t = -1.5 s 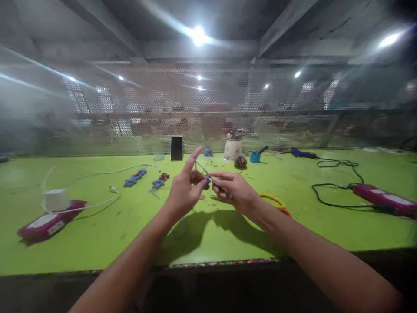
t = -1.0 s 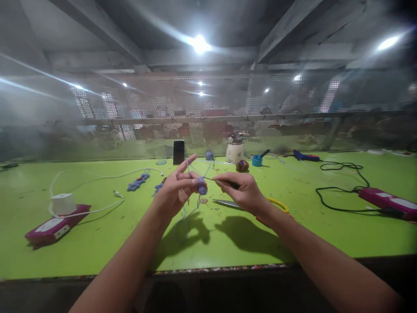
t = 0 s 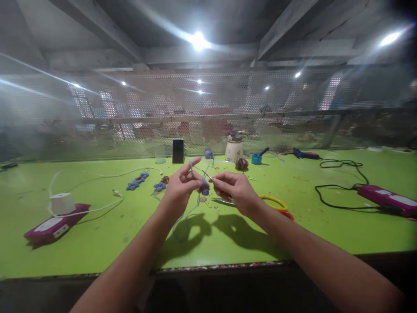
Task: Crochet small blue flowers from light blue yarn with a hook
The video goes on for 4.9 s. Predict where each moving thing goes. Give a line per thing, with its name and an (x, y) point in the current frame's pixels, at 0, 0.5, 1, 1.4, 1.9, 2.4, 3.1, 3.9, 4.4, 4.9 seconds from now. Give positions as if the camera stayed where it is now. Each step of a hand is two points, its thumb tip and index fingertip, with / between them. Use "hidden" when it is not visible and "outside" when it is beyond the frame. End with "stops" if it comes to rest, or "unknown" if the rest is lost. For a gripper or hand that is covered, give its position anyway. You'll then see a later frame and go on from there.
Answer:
blue crochet flower with yarn: (205, 188) (203, 191) (208, 188) (196, 184) (203, 194) (207, 190) (201, 192) (207, 191) (205, 191) (198, 184)
green-handled crochet hook: (214, 181) (215, 182) (220, 187) (221, 180) (215, 182) (219, 186) (218, 179) (220, 184) (218, 176) (223, 178)
left hand: (206, 182)/(201, 159) (206, 188)/(213, 178) (212, 186)/(208, 159) (193, 176)/(199, 161) (204, 189)/(210, 163) (207, 184)/(209, 161) (198, 185)/(204, 176) (207, 185)/(210, 170) (202, 182)/(205, 159) (193, 178)/(200, 161)

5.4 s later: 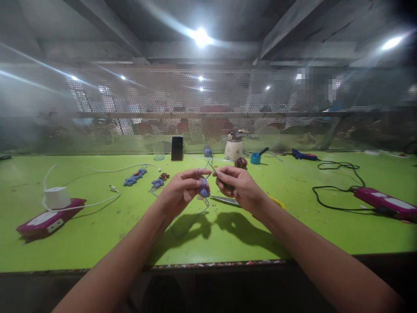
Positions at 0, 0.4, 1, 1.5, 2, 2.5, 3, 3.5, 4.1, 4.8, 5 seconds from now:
blue crochet flower with yarn: (204, 190) (210, 188) (214, 190) (217, 191) (210, 189) (211, 187) (211, 193) (208, 186) (208, 187) (211, 190) (210, 186)
left hand: (206, 184)/(210, 173) (213, 184)/(208, 168) (209, 176)/(212, 180) (214, 188)/(213, 185) (214, 187)/(211, 178) (214, 193)/(211, 178) (212, 198)/(211, 182) (207, 194)/(205, 181) (207, 189)/(207, 179) (212, 190)/(212, 177) (210, 187)/(208, 174)
right hand: (216, 173)/(217, 177) (214, 177)/(216, 179) (211, 178)/(216, 181) (212, 181)/(218, 184) (211, 183)/(216, 184) (212, 179)/(216, 185) (208, 186)/(215, 192) (211, 179)/(217, 186) (208, 182)/(214, 190) (210, 178)/(215, 187) (212, 177)/(215, 186)

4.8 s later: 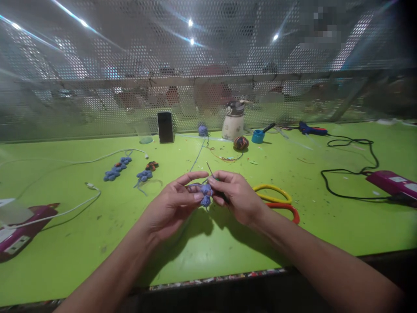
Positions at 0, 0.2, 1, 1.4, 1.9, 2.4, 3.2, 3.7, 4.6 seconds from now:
blue crochet flower with yarn: (206, 194) (204, 189) (201, 188) (204, 192) (202, 190) (203, 194) (205, 197) (199, 187) (205, 183)
left hand: (207, 197)/(206, 175) (204, 192)/(202, 171) (203, 192)/(202, 172) (205, 197)/(204, 175) (203, 193)/(203, 174) (202, 198)/(201, 176) (207, 200)/(208, 170) (199, 189)/(198, 167) (207, 190)/(201, 166)

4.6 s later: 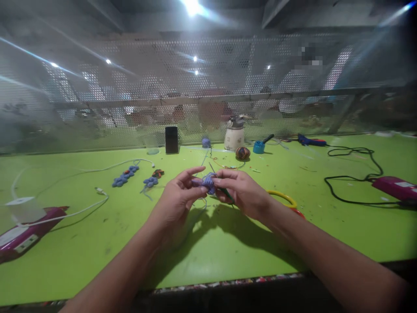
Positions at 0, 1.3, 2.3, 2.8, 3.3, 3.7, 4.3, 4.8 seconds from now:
blue crochet flower with yarn: (209, 183) (209, 184) (201, 189) (202, 188) (203, 187) (207, 188) (204, 188) (210, 189)
left hand: (211, 189)/(205, 169) (207, 181)/(205, 184) unknown

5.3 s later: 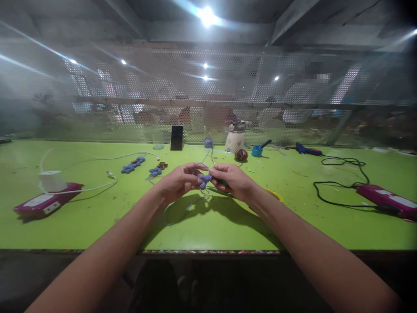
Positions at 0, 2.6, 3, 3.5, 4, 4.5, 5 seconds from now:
blue crochet flower with yarn: (205, 181) hidden hidden (254, 151) (275, 151) (252, 163) (241, 174)
green-handled crochet hook: (217, 175) hidden hidden (264, 150) (291, 149) (262, 162) (249, 168)
left hand: (204, 184)/(207, 170) (111, 120)/(115, 140) unknown

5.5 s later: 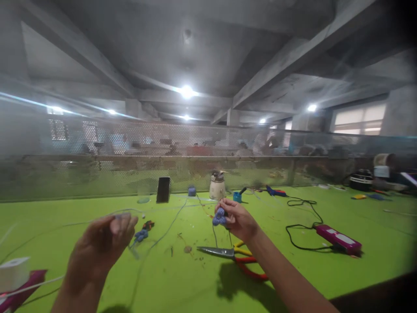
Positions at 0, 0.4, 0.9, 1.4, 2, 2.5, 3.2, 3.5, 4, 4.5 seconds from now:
blue crochet flower with yarn: (220, 217) (207, 222) (198, 236) (194, 235) (191, 238) (194, 245) (190, 242) stops
green-handled crochet hook: (227, 217) (216, 217) (210, 228) (207, 231) (204, 234) (202, 232) (203, 235) stops
left hand: (116, 210)/(114, 236) (156, 215)/(152, 222) (169, 223)/(171, 215) (182, 223)/(181, 201) (187, 227)/(191, 211) (196, 242)/(190, 215) (190, 239)/(190, 216) (182, 230)/(191, 217) (195, 244)/(192, 217) (195, 243)/(191, 216)
right hand: (220, 205)/(220, 209) (211, 209)/(210, 213) (202, 222)/(203, 225) (200, 225)/(199, 228) (198, 229)/(197, 232) (195, 232)/(196, 236) (196, 239)/(197, 237) stops

